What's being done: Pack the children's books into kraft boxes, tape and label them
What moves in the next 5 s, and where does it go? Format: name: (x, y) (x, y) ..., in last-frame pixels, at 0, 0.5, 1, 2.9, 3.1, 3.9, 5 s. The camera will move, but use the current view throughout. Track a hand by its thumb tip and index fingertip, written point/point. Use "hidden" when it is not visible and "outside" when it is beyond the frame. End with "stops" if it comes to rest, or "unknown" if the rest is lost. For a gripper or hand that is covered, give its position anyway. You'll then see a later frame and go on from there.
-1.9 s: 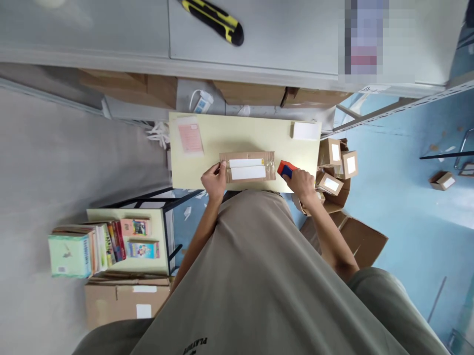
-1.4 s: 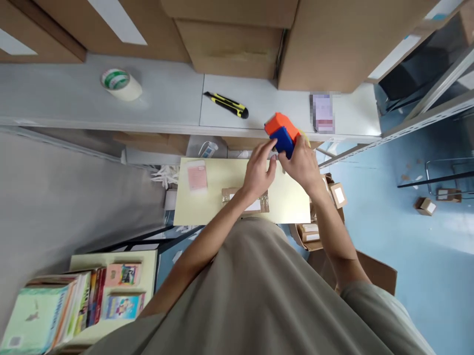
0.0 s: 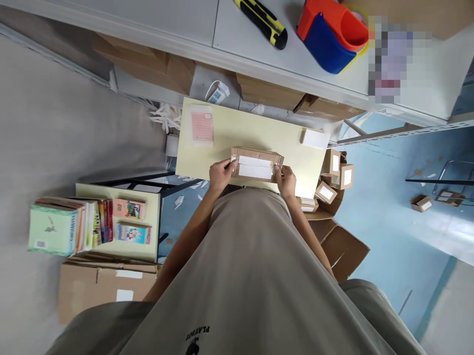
small kraft box: (256, 166) (254, 150) (256, 148) stops
pink book in translucent sleeve: (201, 126) (201, 126) (201, 126) (193, 122) (186, 125) (264, 137) (262, 163)
left hand: (236, 160)/(233, 169) (231, 171)/(234, 167) (233, 146)/(234, 137) (201, 134)/(201, 127) (172, 110)/(188, 120) (251, 131)/(258, 126) (227, 140)/(232, 130)
right hand: (277, 164)/(276, 174) (272, 172)/(271, 171) (278, 151)/(281, 147) (205, 130)/(204, 123) unknown

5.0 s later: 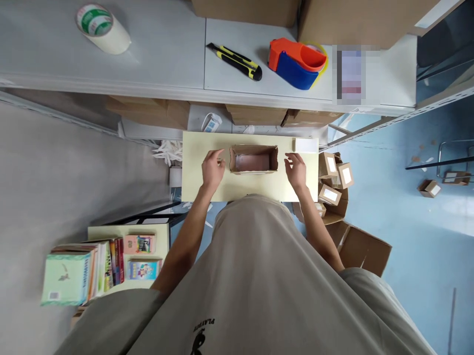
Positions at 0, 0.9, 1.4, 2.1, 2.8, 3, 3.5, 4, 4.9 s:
small kraft box: (254, 159) (255, 160) (255, 161) (260, 164) stops
orange and blue tape dispenser: (298, 63) (298, 63) (298, 63) (298, 63) (298, 63) (295, 63) (279, 106) (251, 165) (246, 173)
left hand: (225, 160)/(229, 151) (238, 167)/(232, 146) (237, 162)/(236, 157) (242, 166)/(241, 167) (249, 140)/(247, 140) (265, 106)/(265, 101) (258, 143)/(261, 141) (218, 159)/(234, 158) (237, 171)/(238, 172)
right hand: (286, 159)/(280, 154) (275, 161)/(275, 153) (274, 164)/(269, 158) (277, 164)/(276, 164) (287, 135)/(286, 127) (292, 81)/(298, 65) (274, 120)/(282, 113) (244, 173)/(255, 170) (236, 178)/(259, 176)

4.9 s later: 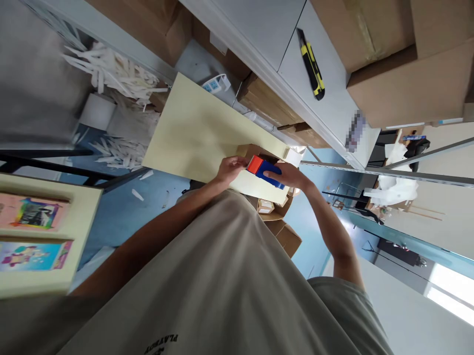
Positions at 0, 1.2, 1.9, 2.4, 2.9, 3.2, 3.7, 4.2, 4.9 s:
small kraft box: (252, 155) (253, 157) (258, 158) (259, 160) (258, 162) (260, 162) (262, 164) stops
orange and blue tape dispenser: (267, 172) (278, 168) (276, 167) (275, 167) (276, 165) (283, 167) (278, 171) (274, 171) (303, 180)
left hand: (250, 164)/(249, 164) (244, 156)/(241, 156) (259, 172)/(266, 142) (258, 174)/(269, 143) (256, 167)/(265, 150) (253, 166)/(261, 145) (251, 168)/(257, 149) (251, 156)/(248, 157) (243, 155)/(243, 154)
right hand: (259, 175)/(274, 178) (270, 166)/(286, 177) (266, 167)/(284, 173) (267, 168)/(281, 171) (268, 164)/(283, 169) (274, 166)/(290, 172) (270, 172)/(282, 169) (271, 171)/(273, 165) (298, 182)/(304, 184)

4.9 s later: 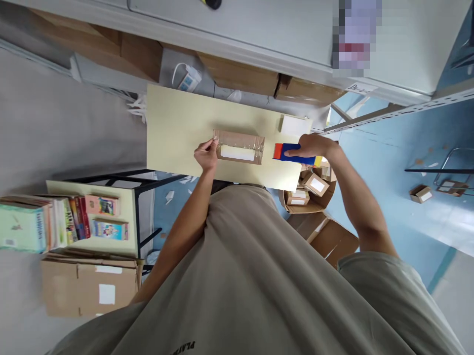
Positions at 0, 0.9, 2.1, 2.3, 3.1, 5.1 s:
small kraft box: (239, 148) (238, 148) (233, 148) (239, 147) (237, 149) (242, 132)
orange and blue tape dispenser: (296, 154) (272, 160) outside outside stops
left hand: (215, 140)/(216, 139) (213, 140)/(206, 131) (218, 110)/(215, 99) (218, 143)/(216, 145) (218, 143)/(215, 152) unknown
right hand: (283, 158)/(301, 159) (270, 161)/(276, 163) (268, 38)/(294, 2) (256, 122)/(275, 110) (262, 148)/(262, 151) (303, 132)/(302, 131)

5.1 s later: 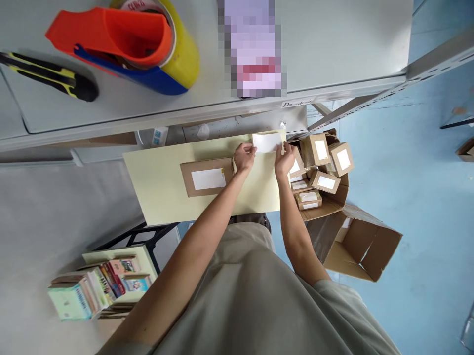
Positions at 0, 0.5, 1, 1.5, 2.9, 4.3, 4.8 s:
white shipping label: (267, 142) (288, 139) (289, 138) (291, 160) (20, 288) outside outside
right hand: (281, 144)/(281, 142) (291, 131)/(292, 135) (300, 131)/(296, 141) (310, 155)/(303, 166) (129, 215)/(167, 220) (73, 254)/(108, 248) (77, 260)/(117, 248)

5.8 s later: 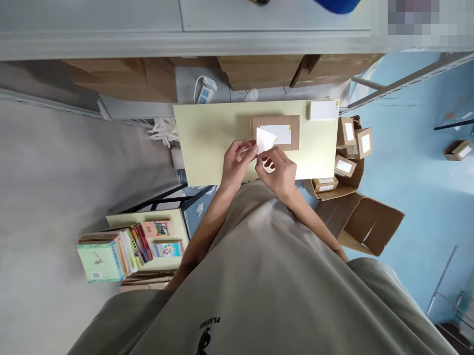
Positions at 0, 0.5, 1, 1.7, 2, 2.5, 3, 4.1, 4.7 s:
white shipping label: (266, 140) (281, 148) (283, 150) (271, 134) (270, 134) (271, 134) (273, 134) stops
left hand: (258, 144)/(251, 148) (271, 145)/(262, 152) (271, 147)/(263, 155) (260, 130)/(255, 136) (257, 130)/(255, 134) (257, 132)/(256, 133) (258, 132)/(257, 134) (262, 136)/(257, 133) (261, 145)/(258, 133)
right hand: (256, 158)/(258, 161) (297, 146)/(294, 150) (300, 148)/(299, 153) (286, 132)/(286, 138) (287, 132)/(284, 136) (289, 132)/(285, 135) (285, 128)/(285, 127) (262, 125)/(267, 134) (281, 140)/(288, 142)

